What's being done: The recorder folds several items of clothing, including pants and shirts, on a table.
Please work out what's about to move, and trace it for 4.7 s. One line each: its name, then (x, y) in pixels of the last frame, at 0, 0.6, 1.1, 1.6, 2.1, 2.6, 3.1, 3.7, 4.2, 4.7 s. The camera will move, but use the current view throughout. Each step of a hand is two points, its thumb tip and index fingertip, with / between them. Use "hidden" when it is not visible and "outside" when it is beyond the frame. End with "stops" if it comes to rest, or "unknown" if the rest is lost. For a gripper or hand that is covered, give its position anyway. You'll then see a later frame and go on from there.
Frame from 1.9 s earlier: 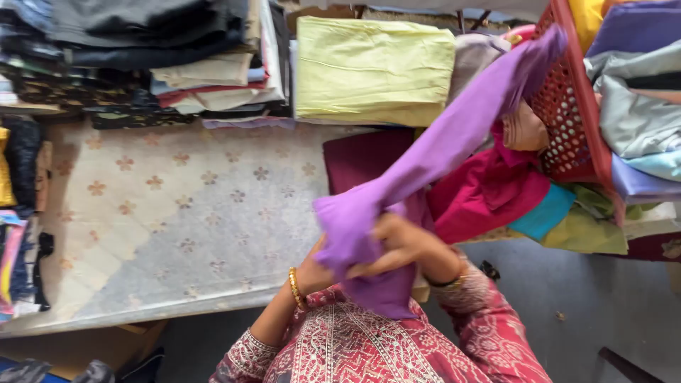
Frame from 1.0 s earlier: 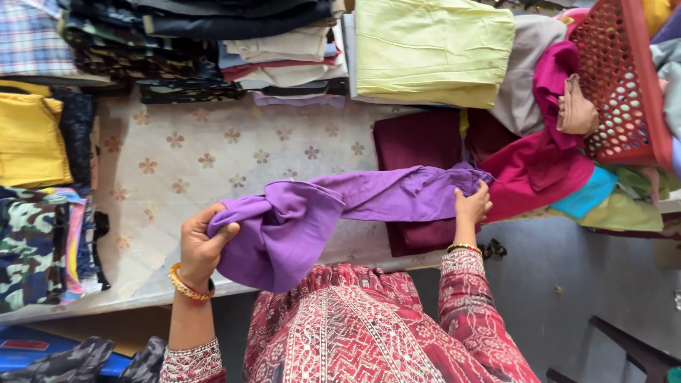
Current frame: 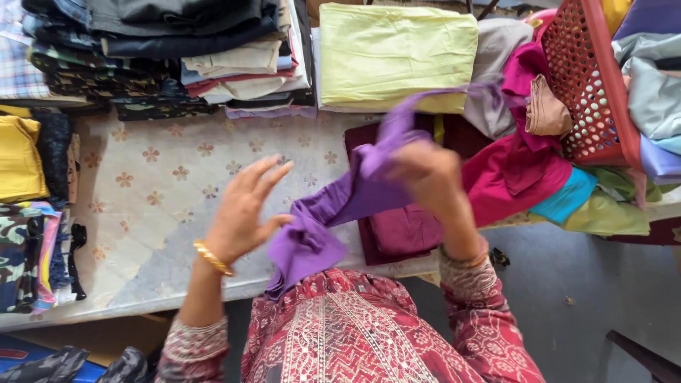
purple pants: (346, 197) (328, 223) (342, 217) (349, 214) (343, 215) (333, 210) (295, 216) (304, 235) (345, 198) (370, 217)
left hand: (297, 219)/(288, 164) (313, 213)/(323, 205) (329, 269)/(317, 252) (317, 260)/(306, 239) (275, 227)/(288, 206) (272, 235)/(271, 205) (231, 204)/(227, 193) (252, 181)/(256, 176) (260, 192)/(254, 181) (284, 220)/(292, 207)
right hand: (398, 171)/(391, 164) (349, 223)/(350, 204) (400, 179)/(391, 172) (412, 171)/(428, 164) (407, 214)/(405, 177) (448, 172)/(445, 170) (406, 186)/(400, 174) (418, 150)/(413, 146) (400, 152)/(419, 110) (366, 161)/(349, 153)

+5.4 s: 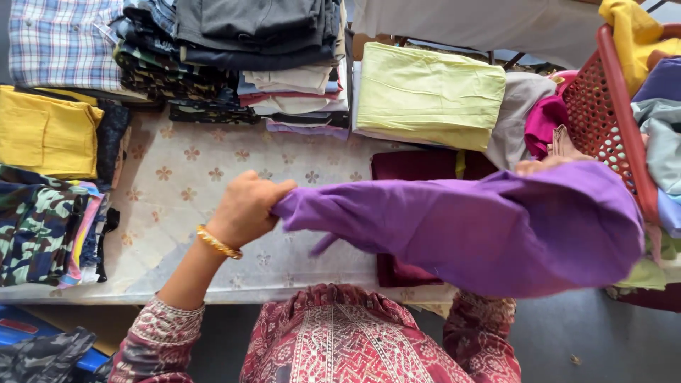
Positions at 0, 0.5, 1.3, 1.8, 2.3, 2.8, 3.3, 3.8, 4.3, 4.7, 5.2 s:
purple pants: (468, 229) (334, 181) (285, 193) (282, 196) (351, 172) (339, 213) (344, 208) (355, 212) (351, 219) (351, 217) (322, 222)
left hand: (281, 208)/(293, 193) (167, 119)/(157, 97) (186, 225)/(208, 207) (85, 139)/(94, 132) (122, 172)/(128, 160) (226, 228)/(227, 220) (285, 235)/(279, 214) (282, 237)/(282, 236) (288, 247)/(285, 228) (292, 240)/(294, 231) (226, 209)/(223, 206)
right hand: (519, 178)/(494, 178) (458, 270)/(450, 242) (363, 179)/(357, 168) (464, 145)/(460, 141) (670, 244)/(661, 246) (521, 220)/(520, 199) (285, 248)/(288, 227) (306, 250)/(308, 236) (302, 245)/(311, 223) (291, 263)/(300, 222) (295, 296)/(297, 282)

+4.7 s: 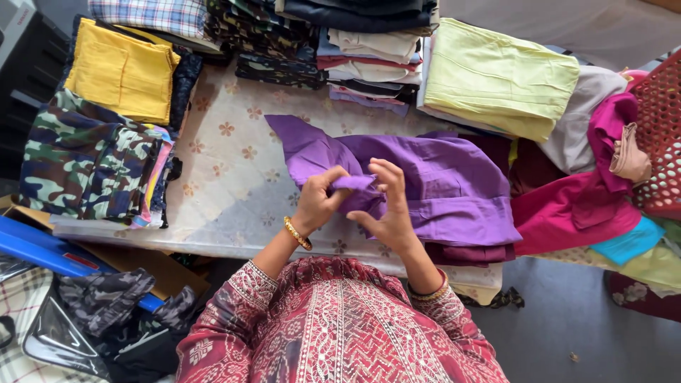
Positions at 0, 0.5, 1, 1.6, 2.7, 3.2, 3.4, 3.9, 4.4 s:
purple pants: (410, 176) (382, 176) (378, 180) (352, 184) (371, 184) (372, 182) (370, 181) (372, 186) (365, 190)
left hand: (346, 191)/(349, 183) (276, 154)/(273, 149) (273, 164)/(299, 164) (203, 131)/(206, 127) (228, 175)/(226, 157) (236, 168)/(234, 156) (236, 166)/(234, 155) (230, 172)/(232, 165) (205, 170)/(209, 166)
right hand: (351, 209)/(372, 167) (362, 238)/(366, 224) (321, 274)/(321, 262) (329, 258)/(324, 248) (373, 201)/(371, 198) (376, 207)/(380, 204) (374, 211)/(379, 208) (370, 225)/(379, 225) (391, 238)/(397, 237)

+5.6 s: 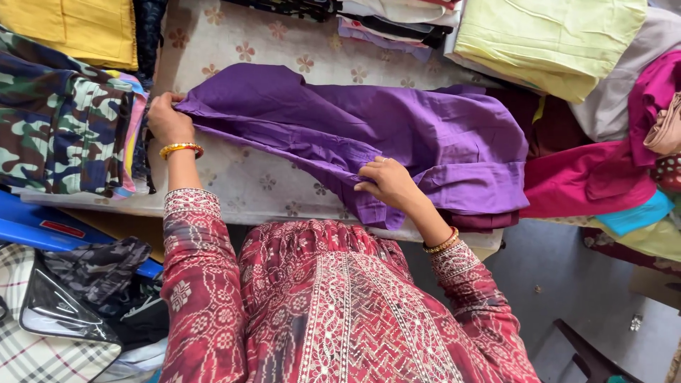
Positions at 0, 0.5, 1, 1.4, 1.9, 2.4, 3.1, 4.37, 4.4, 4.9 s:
left hand: (173, 109)/(179, 100) (172, 108)/(177, 100) (172, 112)/(176, 102) (171, 112)/(174, 104) (178, 108)/(172, 106) (168, 111)/(168, 106) (195, 104)/(193, 98) (157, 89)/(157, 78) (154, 86)/(156, 78) (134, 74)/(134, 68)
right hand: (354, 189)/(363, 178) (362, 188)/(365, 182) (365, 178)/(364, 171) (370, 192)/(373, 191) (367, 154)/(370, 152) (366, 146)/(367, 143) (393, 168)/(395, 165) (403, 154)/(401, 140) (404, 153)/(401, 140) (352, 198)/(356, 196)

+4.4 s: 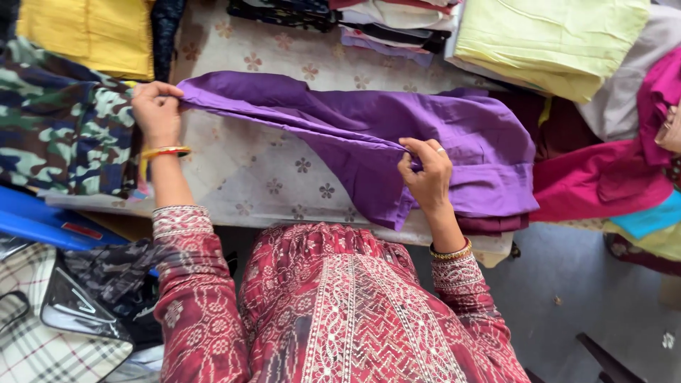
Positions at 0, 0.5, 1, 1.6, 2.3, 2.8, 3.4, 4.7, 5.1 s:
purple pants: (375, 138) (374, 138) (372, 141) (377, 135) (416, 158) (404, 137) (344, 136) (277, 191) (268, 196)
left hand: (174, 100)/(176, 92) (157, 90)/(157, 84) (188, 58)/(185, 56) (226, 91)/(220, 69) (284, 157)/(285, 122) (235, 134)/(225, 124) (105, 153)/(118, 131) (48, 290)/(66, 270) (47, 294)/(53, 281)
right hand: (405, 154)/(402, 141) (355, 198)/(359, 195) (316, 238)/(303, 233) (297, 232)/(285, 231) (303, 151)/(294, 142) (338, 174)/(335, 144) (516, 188)/(510, 177) (426, 127)/(434, 111) (397, 111)/(403, 98)

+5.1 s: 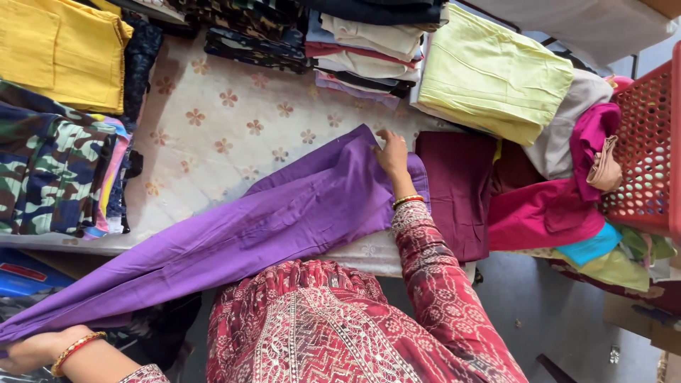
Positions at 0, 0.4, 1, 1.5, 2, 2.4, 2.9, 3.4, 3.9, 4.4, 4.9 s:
purple pants: (245, 229) (244, 235) (236, 237) (274, 185) (332, 179) (350, 166) (373, 226) (374, 152) (373, 204) (401, 74) (375, 140)
left hand: outside outside outside outside (20, 142)/(10, 135) (36, 107)/(21, 98) (113, 125)/(102, 110) (77, 90)/(78, 83) (66, 98)/(63, 92) outside (109, 85)/(114, 86)
right hand: (371, 146)/(377, 134) (360, 149)/(362, 146) (361, 147)/(360, 136) (494, 140)/(493, 129) (609, 168)/(608, 158) (636, 183)/(640, 186) (644, 208)/(645, 204) (612, 189)/(615, 192) (640, 202)/(631, 202) (675, 132)/outside (530, 236)/(534, 228)

